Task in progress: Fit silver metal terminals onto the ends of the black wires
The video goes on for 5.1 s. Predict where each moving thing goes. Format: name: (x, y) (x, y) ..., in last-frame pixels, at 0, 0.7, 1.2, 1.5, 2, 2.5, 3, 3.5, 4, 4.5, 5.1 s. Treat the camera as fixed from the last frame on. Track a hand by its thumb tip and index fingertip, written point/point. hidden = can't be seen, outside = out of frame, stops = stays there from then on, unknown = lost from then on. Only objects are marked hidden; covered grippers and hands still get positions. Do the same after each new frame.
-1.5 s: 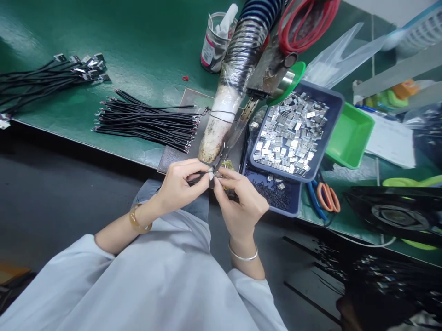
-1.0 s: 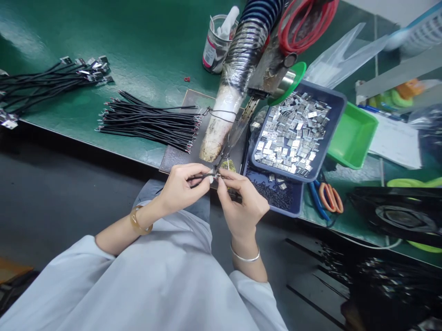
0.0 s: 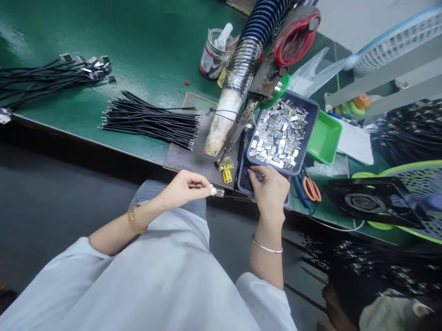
black wire: (199, 187) (204, 181) (208, 183) (208, 186) (206, 194) (204, 190) (199, 179) (202, 172) (205, 170) (204, 172) (204, 178)
silver metal terminal: (220, 193) (228, 176) (227, 180) (226, 181) (223, 185) (224, 185) (221, 180) (221, 172) (223, 168) (222, 170) (221, 176)
left hand: (217, 194)/(211, 198) (217, 181)/(212, 188) (215, 181)/(211, 191) (215, 184)/(212, 194) (214, 186)/(214, 197) (214, 186)/(216, 193) (212, 179)/(215, 185) (212, 171)/(214, 178) (213, 165)/(216, 173) (212, 167)/(215, 174) (212, 174)/(212, 183)
right hand: (253, 166)/(249, 171) (232, 181)/(227, 183) (231, 178)/(225, 187) (226, 178)/(223, 189) (223, 180)/(225, 197) (225, 179)/(225, 193) (224, 182)/(220, 176) (221, 178)/(221, 181) (223, 171)/(224, 177) (221, 172)/(220, 179) (224, 177)/(223, 183)

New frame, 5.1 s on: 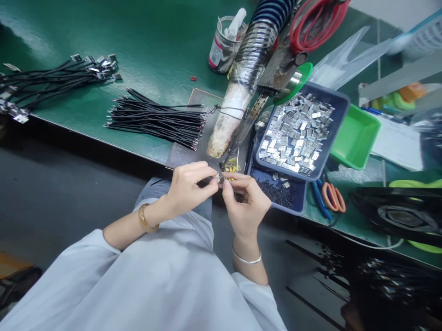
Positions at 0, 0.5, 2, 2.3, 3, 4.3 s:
black wire: (206, 180) (200, 193) (193, 175) (195, 175) (204, 184) (204, 174)
silver metal terminal: hidden hidden hidden (326, 145) (225, 178) (224, 173)
left hand: (214, 176)/(214, 185) (212, 240)/(206, 247) (213, 182)/(206, 180) (217, 182)/(211, 179) (223, 185)/(223, 189) (223, 176)/(221, 180)
right hand: (226, 181)/(226, 187) (203, 205)/(209, 217) unknown

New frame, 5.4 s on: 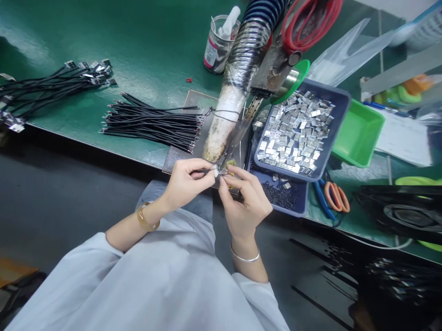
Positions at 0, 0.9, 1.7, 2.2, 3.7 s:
black wire: (201, 172) (199, 175) (195, 190) (198, 191) (200, 174)
silver metal terminal: (222, 172) (220, 172) (222, 190) (223, 193) (221, 173)
left hand: (216, 174)/(220, 177) (214, 175)/(219, 178) (213, 196)/(215, 197) (222, 197)/(214, 200) (210, 172)/(215, 177)
right hand: (222, 178)/(221, 181) (220, 180)/(219, 188) (231, 189)/(228, 192) (232, 189)/(228, 195) (221, 179)/(220, 186)

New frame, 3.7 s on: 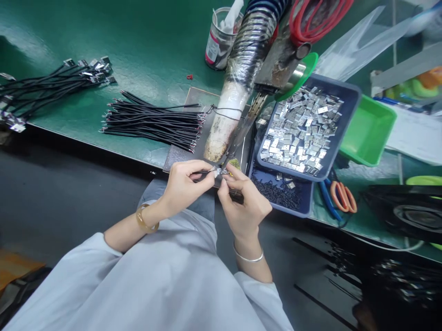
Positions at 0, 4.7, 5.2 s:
left hand: (212, 172)/(217, 177) (170, 127)/(175, 133) (127, 84)/(145, 71)
right hand: (223, 179)/(222, 186) (271, 183)/(277, 190) (291, 185)/(291, 191)

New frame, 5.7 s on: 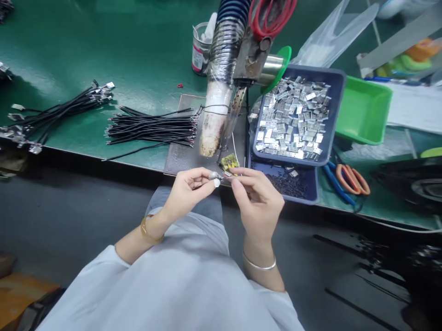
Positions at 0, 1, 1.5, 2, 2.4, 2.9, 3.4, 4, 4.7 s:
black wire: (202, 180) (200, 180) (199, 175) (198, 171) (199, 174) (200, 171) (200, 168) (198, 176) (201, 171)
silver metal terminal: (228, 175) (231, 175) (220, 168) (218, 167) (218, 168) (220, 169) (220, 167) (219, 172) (220, 167)
left hand: (224, 183)/(217, 182) (226, 179)/(216, 182) (217, 172)/(217, 178) (215, 168)/(219, 173) (214, 171)/(218, 177) (214, 170)/(220, 173) (215, 169)/(223, 173) (212, 175)/(212, 179) (211, 168)/(217, 173)
right hand: (231, 180)/(226, 181) (231, 185)/(229, 183) (221, 175)/(219, 178) (219, 172)/(217, 177) (219, 174)/(218, 180) (220, 172)/(223, 180) (220, 172)/(222, 180) (222, 176)/(222, 183) (218, 169)/(218, 176)

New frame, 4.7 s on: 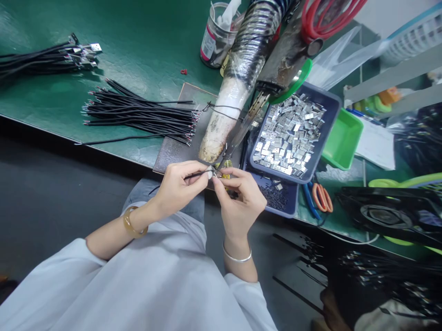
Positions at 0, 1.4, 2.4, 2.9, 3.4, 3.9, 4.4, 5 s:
black wire: (196, 175) (196, 178) (196, 192) (201, 203) (197, 192) (206, 195) (201, 199) (198, 185)
silver metal terminal: (218, 174) (217, 178) (221, 197) (231, 219) (227, 187) (227, 192) (228, 197) (220, 183)
left hand: (209, 173)/(213, 178) (210, 178)/(213, 179) (216, 197)/(211, 198) (232, 225)/(220, 218) (218, 192)/(214, 199) (214, 192)/(213, 205) (218, 201)/(218, 208) (209, 181)/(215, 189)
right hand: (215, 175)/(215, 183) (217, 184)/(217, 188) (282, 195)/(273, 198) (252, 178)/(253, 185) (250, 195)/(251, 198) (229, 189)/(220, 197) (231, 193)/(225, 191) (223, 190)/(222, 193)

